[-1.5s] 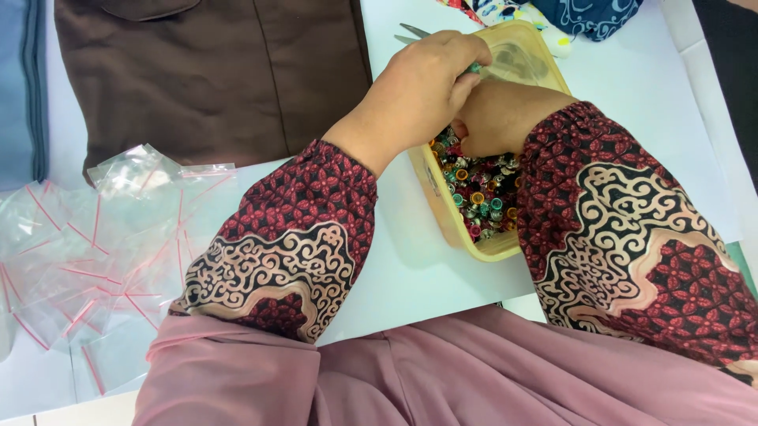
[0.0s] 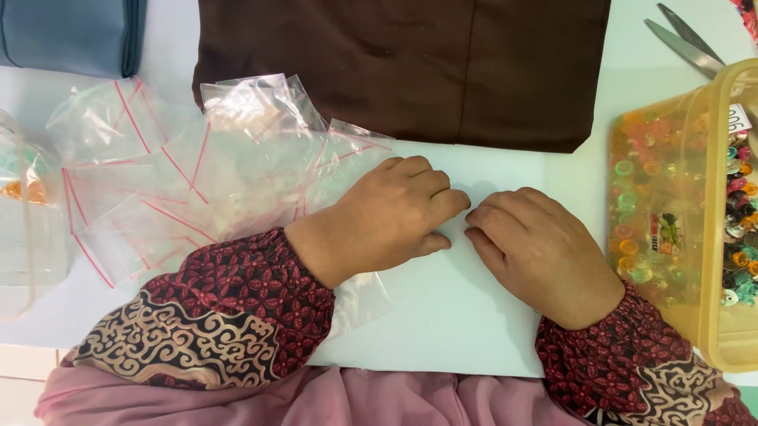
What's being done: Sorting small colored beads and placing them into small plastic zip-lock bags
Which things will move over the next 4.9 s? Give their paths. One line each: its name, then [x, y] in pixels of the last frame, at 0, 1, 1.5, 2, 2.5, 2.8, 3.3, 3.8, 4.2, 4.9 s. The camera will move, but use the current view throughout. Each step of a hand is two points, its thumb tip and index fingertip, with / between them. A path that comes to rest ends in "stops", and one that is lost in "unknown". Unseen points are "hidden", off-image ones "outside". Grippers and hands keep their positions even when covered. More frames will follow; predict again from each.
left hand: [445, 238]/[449, 208] [424, 236]/[441, 220] [470, 279]/[479, 251] outside [700, 148]/[722, 164] [699, 145]/[732, 155] [718, 146]/[750, 148] outside outside [757, 137]/outside
right hand: [469, 226]/[477, 226] [468, 230]/[460, 231] [490, 277]/[493, 274] outside [749, 171]/[746, 170] [729, 180]/[724, 176] [737, 186]/[727, 177] outside outside outside

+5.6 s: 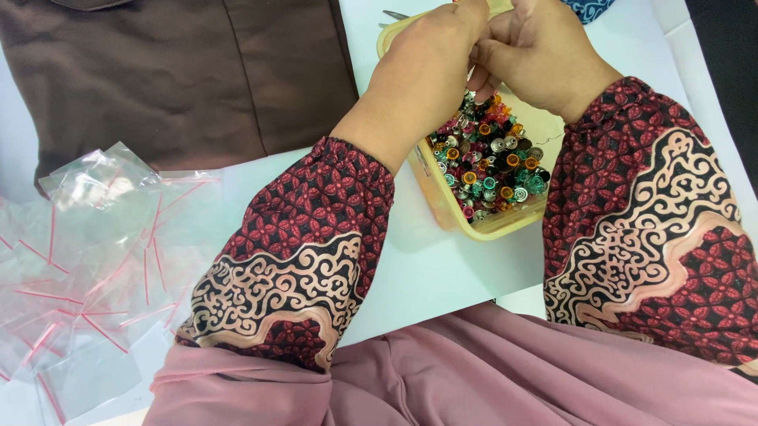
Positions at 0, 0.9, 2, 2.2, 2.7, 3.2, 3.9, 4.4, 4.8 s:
left hand: [449, 68]/[468, 41] [437, 88]/[455, 65] unknown
right hand: [482, 49]/[464, 41] [475, 102]/[482, 110] [490, 119]/[487, 95] [393, 222]/[393, 209] [318, 231]/[315, 222] [380, 243]/[378, 229] [487, 191]/[497, 187] [426, 203]/[423, 207] [251, 194]/[236, 194]

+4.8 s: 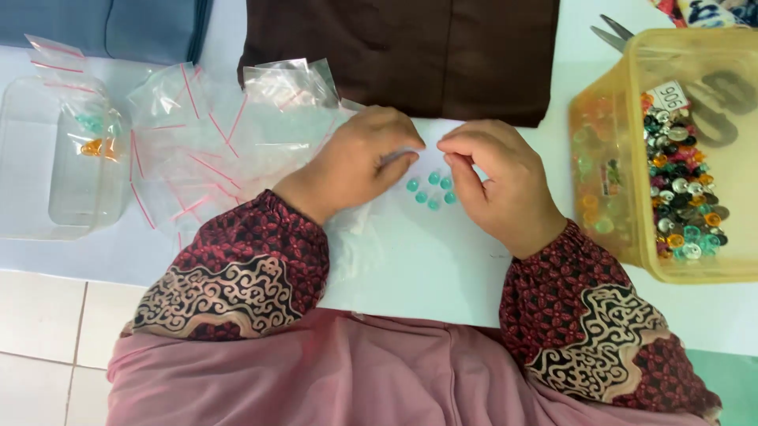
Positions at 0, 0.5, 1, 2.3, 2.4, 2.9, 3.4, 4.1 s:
small clear zip-lock bag with red seal: hidden hidden hidden hidden hidden [371, 142] [371, 116] [399, 119]
left hand: [417, 145]/[425, 142] [396, 164]/[396, 173] [358, 113]/[360, 114] [362, 165]/[375, 167] [369, 136]/[377, 132] [361, 137]/[349, 93] [376, 106]/[371, 98] [417, 158]/[398, 74]
right hand: [450, 150]/[439, 146] [447, 159]/[430, 153] [439, 146]/[425, 138] [373, 112]/[375, 109] [382, 102]/[384, 100] [377, 126]/[379, 115] [392, 107]/[392, 109] [413, 129]/[412, 127]

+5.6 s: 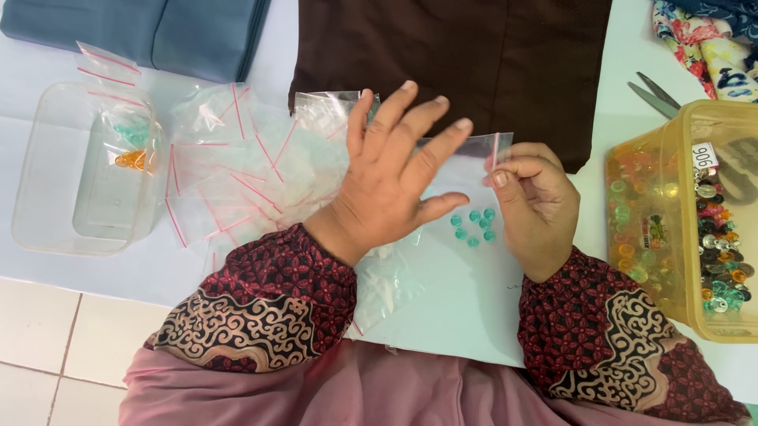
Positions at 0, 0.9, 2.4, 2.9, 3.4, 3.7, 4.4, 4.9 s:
small clear zip-lock bag with red seal: [468, 160] [458, 184] [484, 153] [475, 184] [468, 180] [451, 169] [455, 197] [447, 170]
teal bead: [489, 213] [489, 213] [489, 213] [489, 213] [489, 213] [489, 213] [504, 194] hidden
left hand: [466, 190]/[457, 116] [477, 207]/[476, 144] [439, 145]/[436, 148] [477, 207]/[486, 146] [475, 194]/[474, 153] [468, 185]/[459, 139] [471, 217]/[471, 167] [465, 194]/[457, 142]
right hand: [501, 169]/[494, 178] [502, 191]/[477, 182] [501, 179]/[503, 174] [475, 194]/[480, 183] [496, 192]/[506, 184] [498, 211]/[482, 200] [512, 196]/[513, 203] [468, 225]/[469, 208]

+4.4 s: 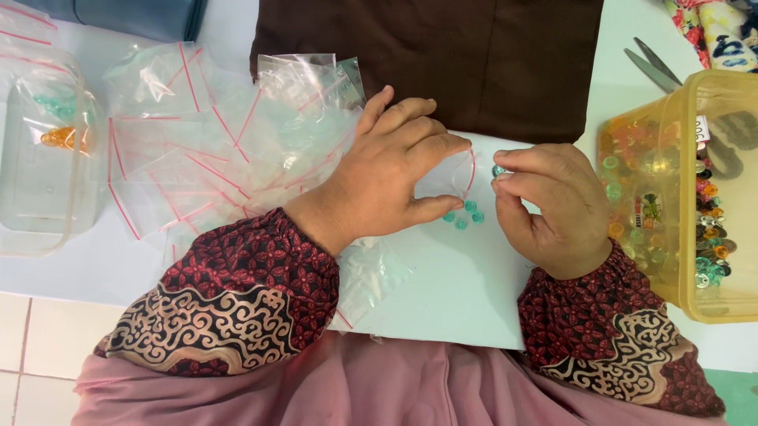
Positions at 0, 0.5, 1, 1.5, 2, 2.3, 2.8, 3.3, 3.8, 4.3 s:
small clear zip-lock bag with red seal: [443, 173] [434, 143] [447, 180] [439, 154] [454, 185] [391, 84] [415, 107] [454, 185] [384, 85] [441, 154]
teal bead: [461, 224] [461, 224] [461, 224] [461, 224] [461, 224] [461, 224] [461, 224] [461, 224] [461, 224] [513, 175]
teal bead: [477, 217] [477, 217] [477, 217] [477, 217] [477, 217] [477, 217] [481, 201] [486, 183] hidden hidden
teal bead: [470, 206] [470, 206] [470, 206] [477, 202] [489, 179] hidden hidden hidden hidden hidden
teal bead: [463, 192] [463, 193] [486, 175] hidden hidden hidden hidden hidden hidden hidden
left hand: [461, 195]/[461, 139] [455, 170]/[447, 111] [459, 201]/[466, 144] [459, 179]/[454, 119] [464, 200]/[469, 147] [426, 116]/[416, 65] [421, 119]/[422, 76] [465, 203]/[465, 159] [378, 73]/[394, 61] [456, 172]/[455, 133]
right hand: [507, 171]/[508, 180] [456, 203]/[457, 184] [498, 178]/[505, 174] [466, 205]/[470, 187] [500, 180]/[510, 175] [493, 185]/[499, 171] [483, 210]/[473, 200] [512, 186]/[508, 184] [455, 232]/[458, 198] [495, 179]/[502, 163]

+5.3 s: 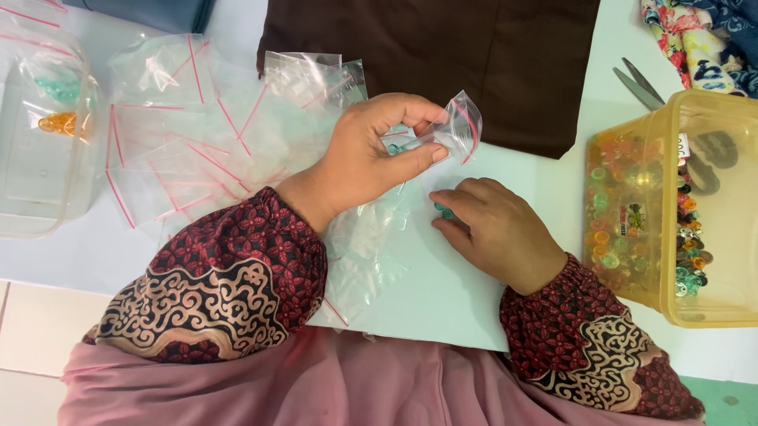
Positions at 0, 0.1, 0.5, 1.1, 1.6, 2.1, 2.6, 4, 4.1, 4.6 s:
small clear zip-lock bag with red seal: [435, 134] [434, 134] [447, 169] [451, 185] [416, 175] [393, 205] [393, 205] [467, 198] [468, 192] [464, 197]
teal bead: [447, 213] [444, 211] [515, 189] hidden hidden hidden hidden hidden hidden hidden
left hand: [447, 151]/[446, 114] [446, 150]/[444, 116] [455, 176]/[459, 149] [460, 197]/[467, 171] [444, 146]/[439, 130] [410, 152]/[422, 143] [401, 160]/[403, 162] [449, 171]/[459, 177] [449, 171]/[461, 162] [462, 183]/[462, 190]
right hand: [439, 218]/[437, 195] [444, 215]/[437, 199] [502, 190]/[510, 185] [482, 190]/[485, 189] [476, 193]/[478, 179] [444, 214]/[435, 206] [472, 183]/[462, 178] [471, 207]/[487, 183] [481, 197]/[488, 190] [487, 193]/[491, 188]

